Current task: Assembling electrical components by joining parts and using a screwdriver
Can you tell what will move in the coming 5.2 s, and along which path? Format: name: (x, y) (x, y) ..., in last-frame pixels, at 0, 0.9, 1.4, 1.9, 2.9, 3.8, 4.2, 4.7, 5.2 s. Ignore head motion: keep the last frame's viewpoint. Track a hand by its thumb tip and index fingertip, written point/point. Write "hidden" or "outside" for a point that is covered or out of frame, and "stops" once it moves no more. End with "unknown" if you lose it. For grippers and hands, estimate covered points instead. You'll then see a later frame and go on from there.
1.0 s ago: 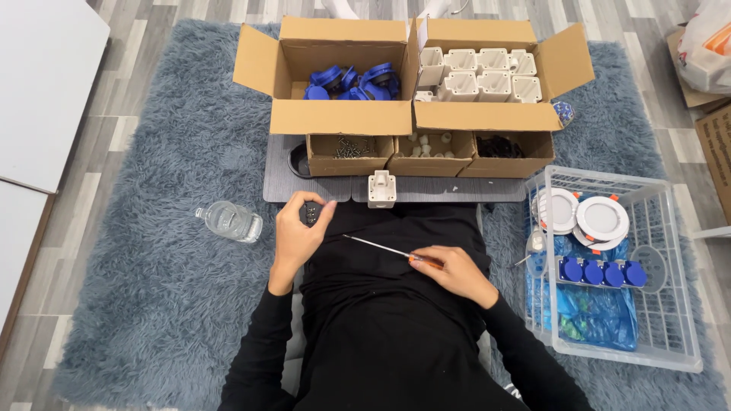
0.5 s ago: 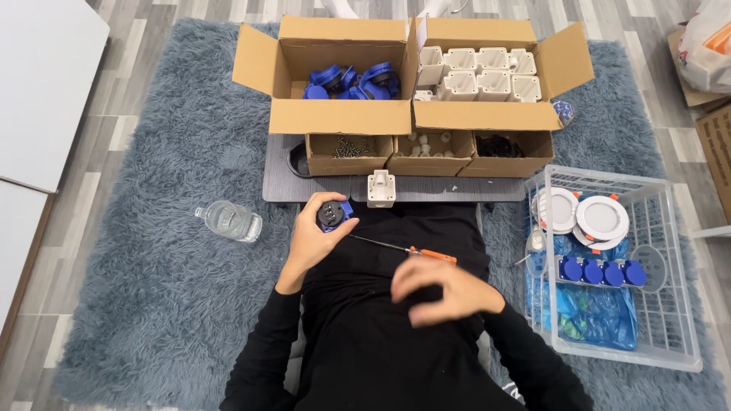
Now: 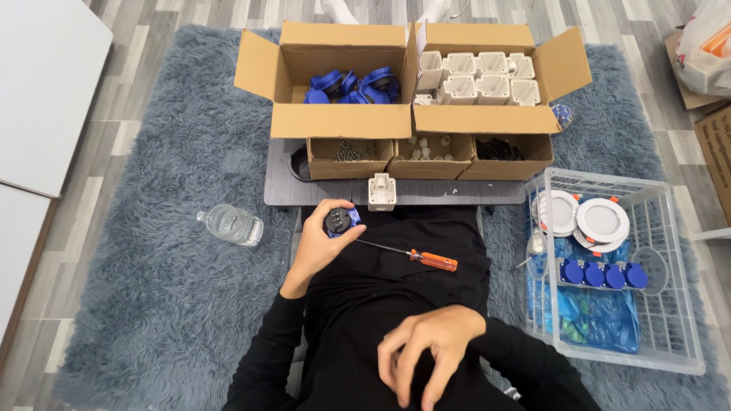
blue socket with black terminal back: (342, 220) (376, 233) (392, 254) (387, 260) (389, 264) (379, 251) (384, 244) (394, 235) (312, 66)
left hand: (360, 232)/(352, 210) (392, 248)/(387, 221) (385, 235)/(403, 242) (372, 229)/(394, 258) (378, 237)/(397, 249) (374, 230)/(393, 243) (387, 239)/(393, 230) (396, 239)/(406, 214) (340, 66)/(321, 54)
right hand: (425, 408)/(409, 401) (390, 274)/(390, 249) (380, 263)/(391, 229) (412, 268)/(396, 247) (376, 279)/(391, 243) (426, 183)/(429, 183) (390, 250)/(395, 221) (389, 259)/(403, 212) (450, 208)/(457, 191)

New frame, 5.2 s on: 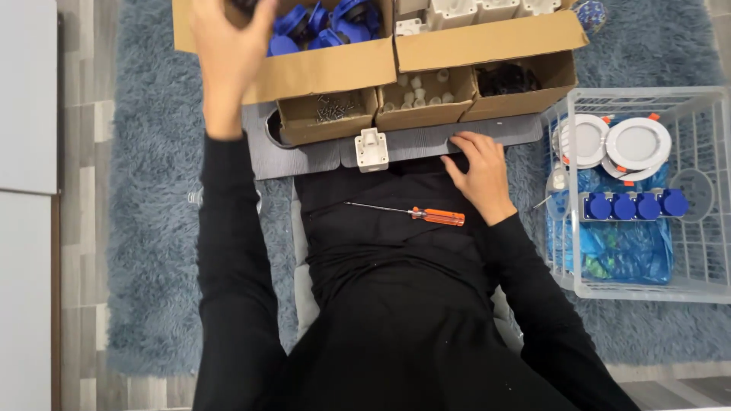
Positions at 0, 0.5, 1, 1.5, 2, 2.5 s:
blue socket with black terminal back: (242, 7) (260, 35) stops
white plastic socket housing: (371, 150) (371, 150) (377, 150) (388, 157) (388, 158) (382, 164)
left hand: (275, 2)/outside (339, 135)/(331, 116) (402, 165)/(363, 129) (405, 176)/(377, 131) (400, 178)/(376, 145) (391, 182)/(378, 150)
right hand: (446, 159)/(452, 139) (452, 155)/(446, 158) (436, 157)/(432, 154) (432, 153)/(429, 147) (422, 151)/(423, 145) (389, 160)/(380, 153)

